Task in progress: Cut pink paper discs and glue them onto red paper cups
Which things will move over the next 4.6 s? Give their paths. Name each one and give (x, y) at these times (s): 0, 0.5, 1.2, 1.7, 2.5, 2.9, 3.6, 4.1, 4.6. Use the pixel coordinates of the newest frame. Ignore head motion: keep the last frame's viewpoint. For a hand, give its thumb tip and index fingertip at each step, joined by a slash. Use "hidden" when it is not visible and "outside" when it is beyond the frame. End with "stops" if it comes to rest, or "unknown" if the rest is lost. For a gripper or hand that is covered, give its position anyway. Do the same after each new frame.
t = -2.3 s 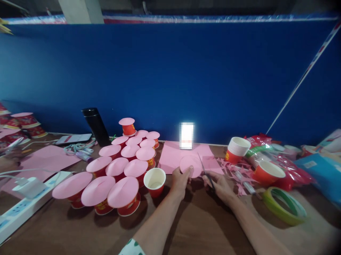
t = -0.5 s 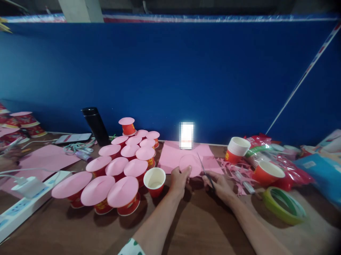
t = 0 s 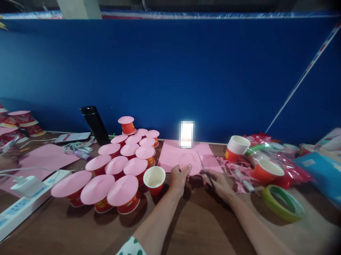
pink paper disc: (190, 164) (190, 164) (190, 164) (190, 164) (190, 165) (188, 162) (184, 157) (180, 159) (189, 158)
black-handled scissors: (206, 172) (206, 173) (205, 173) (205, 173) (206, 174) (205, 172) (218, 164) (212, 167) (204, 172)
left hand: (192, 164)/(188, 170) (191, 164)/(188, 169) (192, 164)/(188, 169) (196, 166)/(194, 167) (196, 167)/(193, 169) (191, 163)/(188, 167) (187, 162)/(183, 167) (181, 164)/(180, 166) (192, 166)/(191, 165)
right hand: (203, 175)/(199, 172) (202, 175)/(198, 172) (201, 176)/(198, 173) (201, 176)/(199, 173) (202, 175)/(199, 174) (201, 176)/(198, 173) (211, 165)/(216, 169) (208, 169)/(210, 167) (201, 173)/(202, 168)

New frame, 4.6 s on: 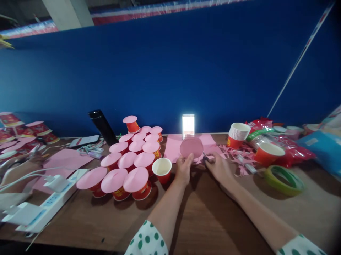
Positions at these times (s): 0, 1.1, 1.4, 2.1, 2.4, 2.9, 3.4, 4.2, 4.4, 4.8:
black-handled scissors: (206, 158) (193, 163) (193, 163) (193, 163) (193, 163) (193, 163) (193, 163) (207, 153) stops
pink paper trimming strip: (200, 162) (204, 160) (213, 165) (218, 167) hidden hidden hidden hidden hidden hidden
right hand: (204, 160)/(205, 156) (201, 157)/(196, 154) (211, 162)/(206, 160) (219, 154)/(214, 152) (210, 155)/(208, 153) (231, 161)/(227, 159) (205, 159)/(203, 155) (204, 159)/(204, 151) (205, 157)/(206, 150) (208, 152)/(203, 153)

